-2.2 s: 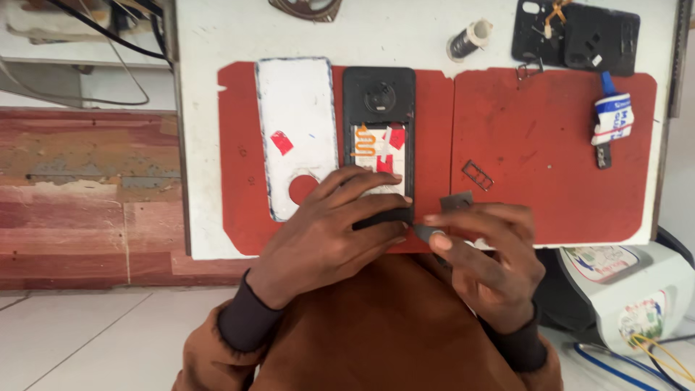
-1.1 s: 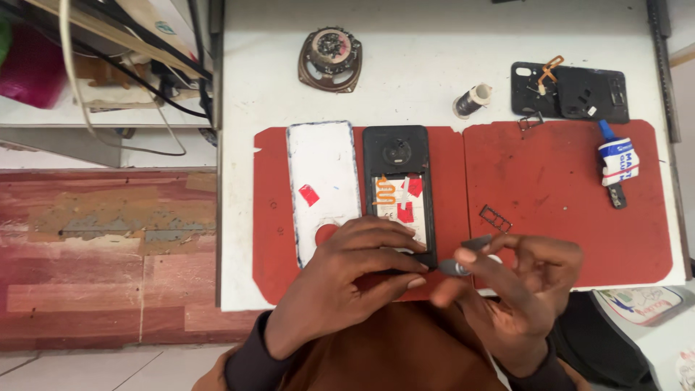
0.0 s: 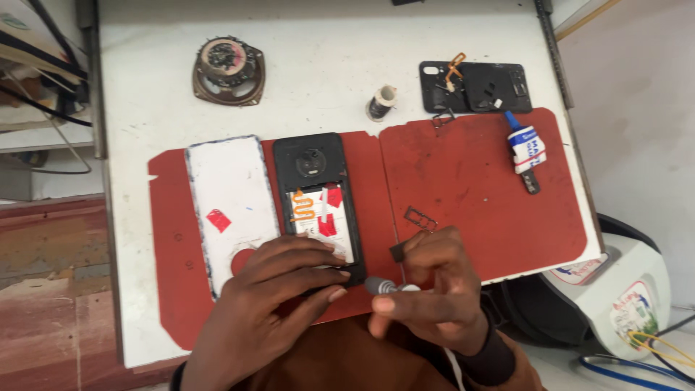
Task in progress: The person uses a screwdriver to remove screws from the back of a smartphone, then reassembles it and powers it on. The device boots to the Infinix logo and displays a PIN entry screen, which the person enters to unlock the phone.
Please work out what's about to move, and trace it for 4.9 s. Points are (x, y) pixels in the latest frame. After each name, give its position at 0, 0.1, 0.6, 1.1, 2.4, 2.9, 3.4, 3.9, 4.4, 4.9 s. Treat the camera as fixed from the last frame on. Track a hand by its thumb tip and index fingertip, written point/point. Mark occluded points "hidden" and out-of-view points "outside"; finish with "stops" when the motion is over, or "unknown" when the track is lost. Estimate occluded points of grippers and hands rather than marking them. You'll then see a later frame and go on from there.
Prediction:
silver precision screwdriver: (386, 287) (389, 286) (394, 289) (557, 155) (418, 204) (376, 220) (377, 219) (375, 242) (362, 271) (360, 273)
left hand: (337, 294)/(341, 272) (341, 293)/(344, 270) (347, 294)/(346, 274) (338, 295)/(337, 277) (340, 298)/(328, 236) (340, 299)/(330, 244) (323, 273)/(324, 239) (324, 270)/(319, 236) (315, 263)/(316, 236) (277, 264)/(315, 231)
right hand: (371, 314)/(373, 305) (382, 310)/(382, 306) (381, 306)/(391, 291) (537, 166)/(613, 126) (427, 204)/(455, 148) (375, 226)/(396, 165) (372, 227)/(397, 166) (372, 245)/(406, 198) (377, 257)/(376, 239) (367, 263)/(361, 271)

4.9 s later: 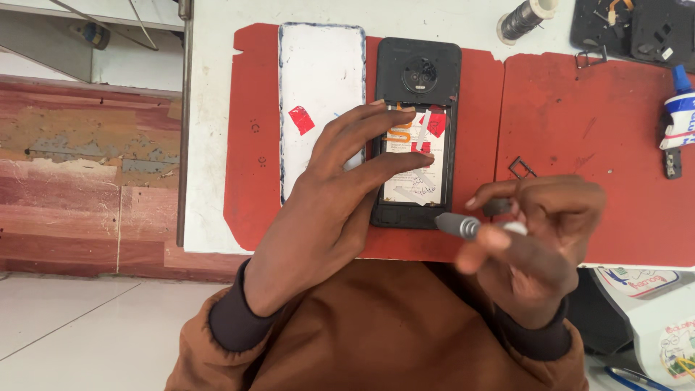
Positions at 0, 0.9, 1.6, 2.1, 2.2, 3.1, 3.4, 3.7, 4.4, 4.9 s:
silver precision screwdriver: (467, 227) (474, 221) (477, 219) (469, 224) (467, 226) (466, 228) (463, 226) (469, 223) (463, 220) (462, 214)
left hand: (362, 190)/(424, 163) (364, 190)/(425, 165) (368, 190)/(425, 167) (370, 189)/(425, 166) (369, 189)/(424, 166) (379, 187)/(426, 166) (406, 191)/(426, 168) (407, 190)/(425, 168) stops
right hand: (471, 218)/(480, 224) (477, 206)/(490, 211) (457, 214)/(492, 202) (466, 218)/(495, 217) (457, 224)/(498, 214) (464, 221)/(491, 218) (453, 229)/(488, 215) (469, 208)/(486, 208) (473, 206)/(486, 207) (457, 214)/(485, 195)

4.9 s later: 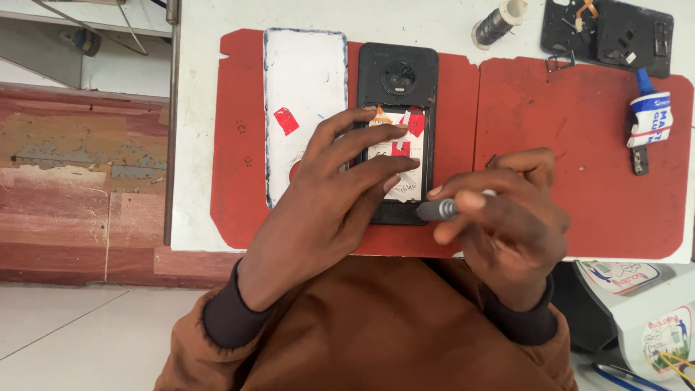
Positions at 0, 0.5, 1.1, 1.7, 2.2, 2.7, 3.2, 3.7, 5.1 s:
silver precision screwdriver: (445, 209) (448, 207) (447, 208) (659, 134) outside (643, 63) (647, 66) (455, 158) (472, 155)
left hand: (390, 183)/(411, 166) (389, 183)/(410, 166) (386, 183)/(409, 165) (412, 206)/(424, 168) (412, 212)/(418, 173) (415, 215)/(422, 175) (398, 190)/(422, 166) (364, 182)/(414, 145) (392, 190)/(405, 145)
right hand: (441, 210)/(465, 189) (447, 206)/(469, 192) (438, 211)/(466, 193) (617, 163)/(683, 136) (663, 93)/(657, 90) (628, 94)/outside (625, 91)/outside (448, 167)/(492, 88) (465, 160)/(521, 106)

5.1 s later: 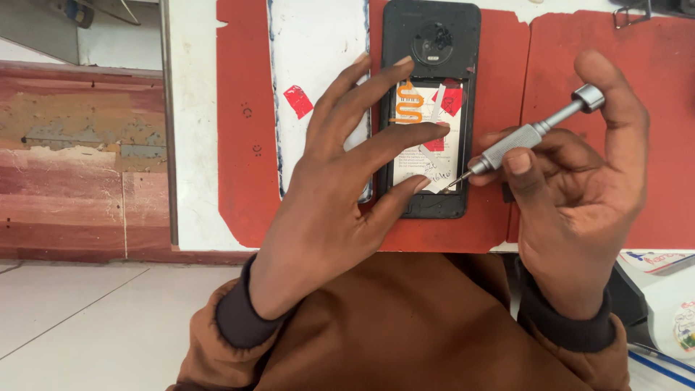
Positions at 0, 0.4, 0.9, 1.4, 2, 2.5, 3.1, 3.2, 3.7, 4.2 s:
silver precision screwdriver: (519, 141) (511, 144) (518, 142) (518, 139) (519, 140) (498, 145) (498, 145) (502, 144) (493, 144) (493, 147)
left hand: (422, 185)/(439, 134) (430, 184)/(424, 112) (429, 177)/(426, 113) (434, 174)/(421, 100) (432, 188)/(432, 102) (402, 136)/(405, 102) (405, 137)/(406, 103) (405, 137)/(406, 106) (406, 139)/(405, 114) (405, 138)/(401, 116)
right hand: (512, 149)/(587, 78) (498, 153)/(577, 82) (505, 152)/(590, 87) (509, 144)/(591, 84) (512, 147)/(590, 89) (488, 154)/(567, 80) (495, 158)/(562, 74) (501, 158)/(560, 70) (484, 162)/(541, 73) (474, 168)/(539, 73)

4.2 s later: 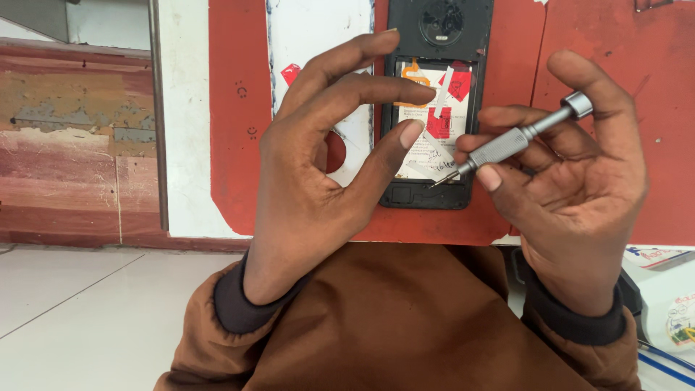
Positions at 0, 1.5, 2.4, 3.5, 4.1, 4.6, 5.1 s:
silver precision screwdriver: (509, 143) (497, 182) (475, 207) (468, 207) (464, 198) (486, 186) hidden
left hand: (415, 132)/(413, 108) (418, 131)/(415, 102) (414, 136)/(416, 100) (427, 126)/(431, 85) (425, 129)/(428, 90) (427, 124)/(433, 87) (431, 121)/(436, 84)
right hand: (488, 165)/(566, 63) (467, 192)/(554, 135) (483, 194)/(491, 195) (462, 214)/(441, 216) (461, 199)/(449, 189) (457, 199)/(520, 148) outside

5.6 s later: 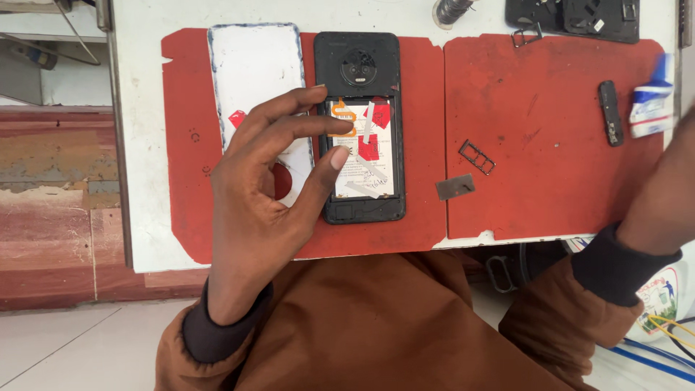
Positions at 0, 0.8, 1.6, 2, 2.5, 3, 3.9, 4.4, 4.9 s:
silver precision screwdriver: hidden (659, 162) (453, 233) (504, 222) (628, 152) (631, 60) (563, 87) (418, 180) (390, 179)
narrow black phone speaker module: (610, 113) (606, 120) (398, 225) (413, 215) (572, 92) (567, 104) stops
left hand: (344, 156)/(341, 128) (348, 159)/(345, 131) (378, 224)/(389, 203) (363, 210)/(384, 200) (345, 171)/(345, 157) (343, 171)/(345, 158) (337, 164)/(337, 156) (310, 155)/(307, 143) (292, 156)/(290, 147)
right hand: (675, 121)/(682, 101) (618, 124)/(622, 129) (398, 243)/(406, 223) (450, 217)/(461, 208) (580, 128)/(595, 124) (620, 69)/(656, 58) (553, 97)/(635, 36) (398, 197)/(460, 101) (378, 199)/(440, 109)

